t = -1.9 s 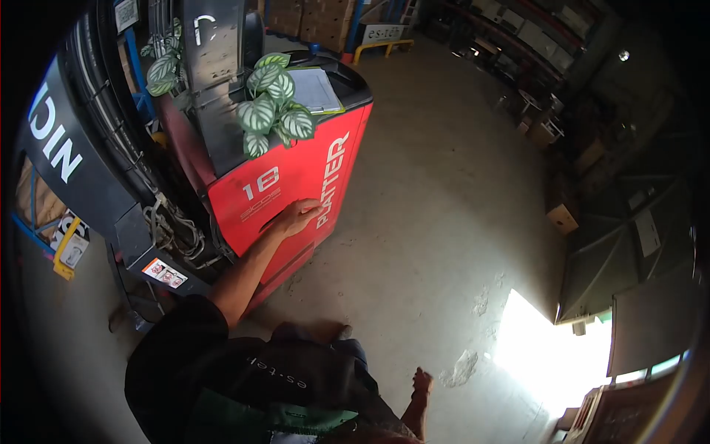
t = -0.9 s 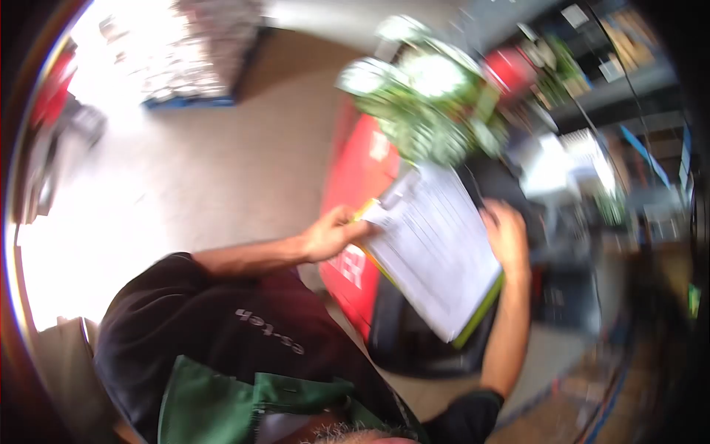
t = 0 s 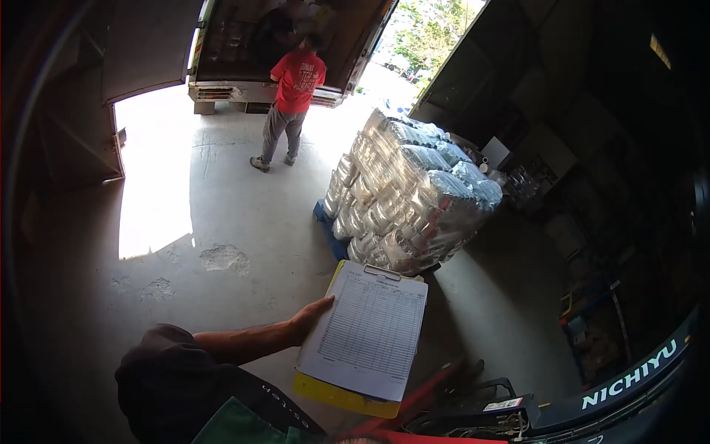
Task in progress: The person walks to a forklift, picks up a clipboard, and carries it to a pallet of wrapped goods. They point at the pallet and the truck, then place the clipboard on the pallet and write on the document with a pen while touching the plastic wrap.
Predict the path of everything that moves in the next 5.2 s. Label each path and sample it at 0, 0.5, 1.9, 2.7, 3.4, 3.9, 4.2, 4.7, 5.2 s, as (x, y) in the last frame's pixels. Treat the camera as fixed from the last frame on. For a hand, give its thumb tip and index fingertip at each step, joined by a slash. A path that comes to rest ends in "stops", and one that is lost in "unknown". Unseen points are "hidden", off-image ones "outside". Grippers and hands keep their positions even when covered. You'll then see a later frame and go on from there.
yellow-green clipboard with printed forms: (383, 346) (344, 219) (305, 109) (320, 97) (301, 83) (309, 94) (314, 100) (317, 107) (316, 110)
black pen: hidden hidden (358, 137) (379, 101) (391, 102) (386, 112) (389, 108) (355, 96) (339, 97)

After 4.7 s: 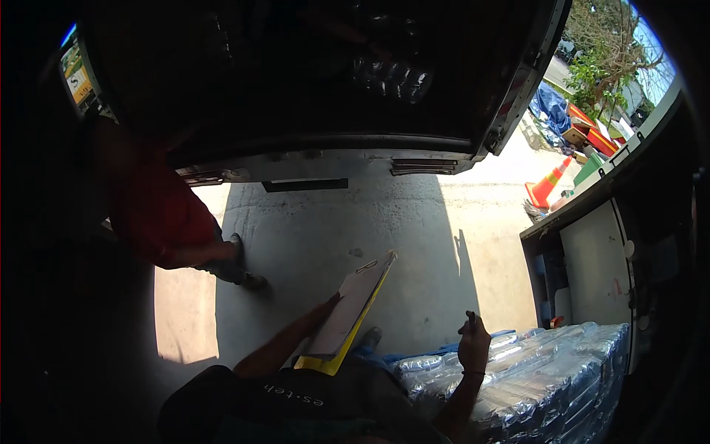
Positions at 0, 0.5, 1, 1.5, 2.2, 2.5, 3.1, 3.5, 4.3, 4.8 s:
yellow-green clipboard with printed forms: (348, 315) (346, 325) (325, 334) (293, 350) (283, 408) outside outside outside outside outside
black pen: (470, 321) (409, 328) (384, 176) (308, 203) hidden hidden hidden hidden hidden hidden
left hand: (338, 296)/(345, 311) (337, 310)/(342, 324) (310, 326)/(317, 338) (273, 344)/(286, 356) (269, 404)/(287, 404) (290, 443)/(305, 442) outside outside outside outside
right hand: (469, 321)/(467, 314) (406, 333)/(409, 325) (375, 195)/(390, 157) (300, 223)/(315, 184) unknown

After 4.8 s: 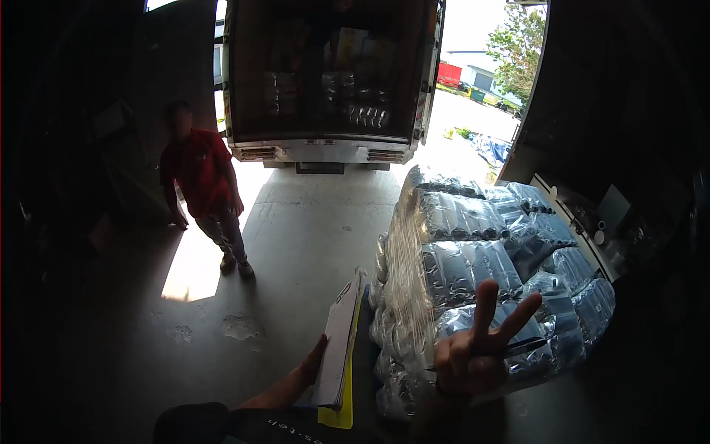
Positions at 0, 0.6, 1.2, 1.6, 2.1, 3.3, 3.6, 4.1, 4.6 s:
yellow-green clipboard with printed forms: (341, 347) (383, 341) (479, 307) (475, 287) (471, 270) stops
black pen: (505, 351) (460, 371) (517, 332) (515, 301) (512, 275) (519, 240) (513, 225) (496, 243) (496, 241)
left hand: (323, 334)/(347, 340) (365, 320)/(378, 324) (473, 258)/(478, 257) unknown
right hand: (469, 366)/(536, 285) (455, 367)/(453, 344) (498, 322)/(500, 319) unknown

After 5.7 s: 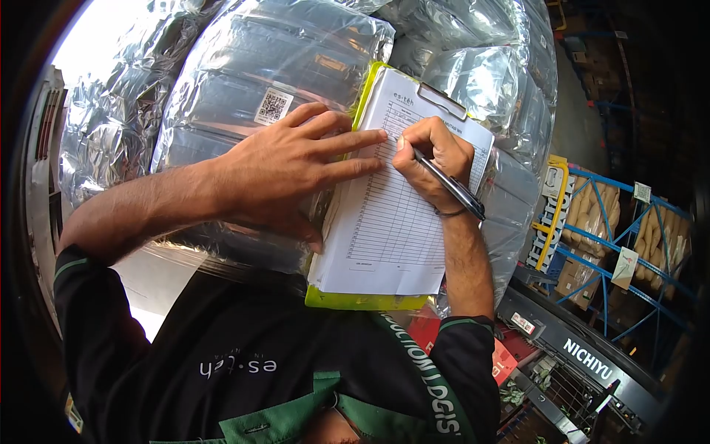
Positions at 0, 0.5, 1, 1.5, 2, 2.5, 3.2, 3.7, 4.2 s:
black pen: (444, 181) (446, 182) (447, 181) (449, 181) (450, 183) (451, 184) (460, 193) stops
right hand: (390, 144)/(408, 143) (393, 141)/(411, 144) (394, 142)/(413, 145) (393, 141)/(414, 145) (399, 144)/(416, 146) (401, 145)/(419, 148) (421, 153)/(438, 153) stops

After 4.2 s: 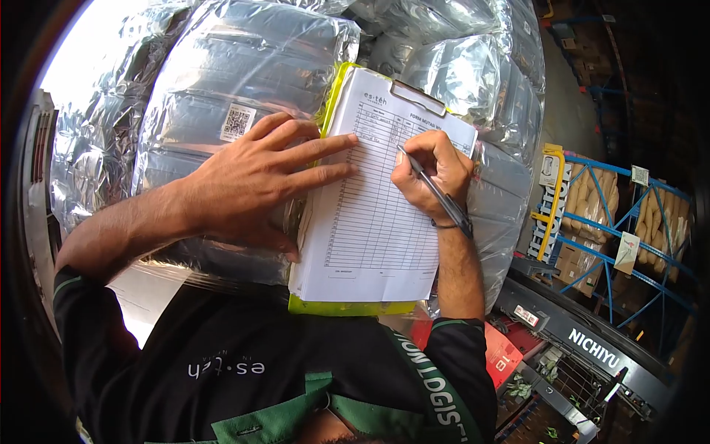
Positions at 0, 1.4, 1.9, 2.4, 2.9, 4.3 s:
black pen: (436, 192) (442, 186) (438, 191) (446, 188) (444, 187) (453, 192)

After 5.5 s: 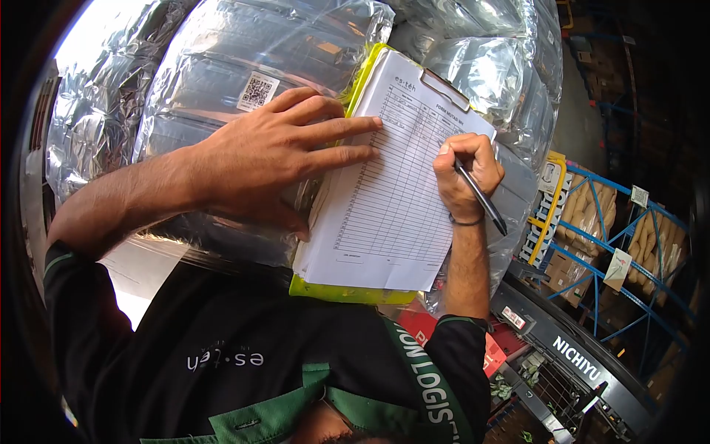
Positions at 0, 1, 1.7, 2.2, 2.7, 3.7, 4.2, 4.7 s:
black pen: (478, 192) (475, 194) (477, 194) (499, 170) (495, 236) (480, 315) (478, 315) (469, 328)
left hand: (299, 224)/(372, 155) (300, 226)/(369, 159) (292, 237)/(380, 158) (339, 233)/(396, 123) (370, 242)/(406, 153) (406, 309)/(397, 307) (398, 311)/(391, 312) (398, 318)/(390, 318)
right hand: (435, 144)/(450, 146) (443, 157)/(455, 155) (456, 142)/(464, 143) (497, 132)/(497, 126) (540, 296)/(532, 265) (460, 317)/(479, 306) (459, 315)/(476, 305) (455, 329)/(470, 318)

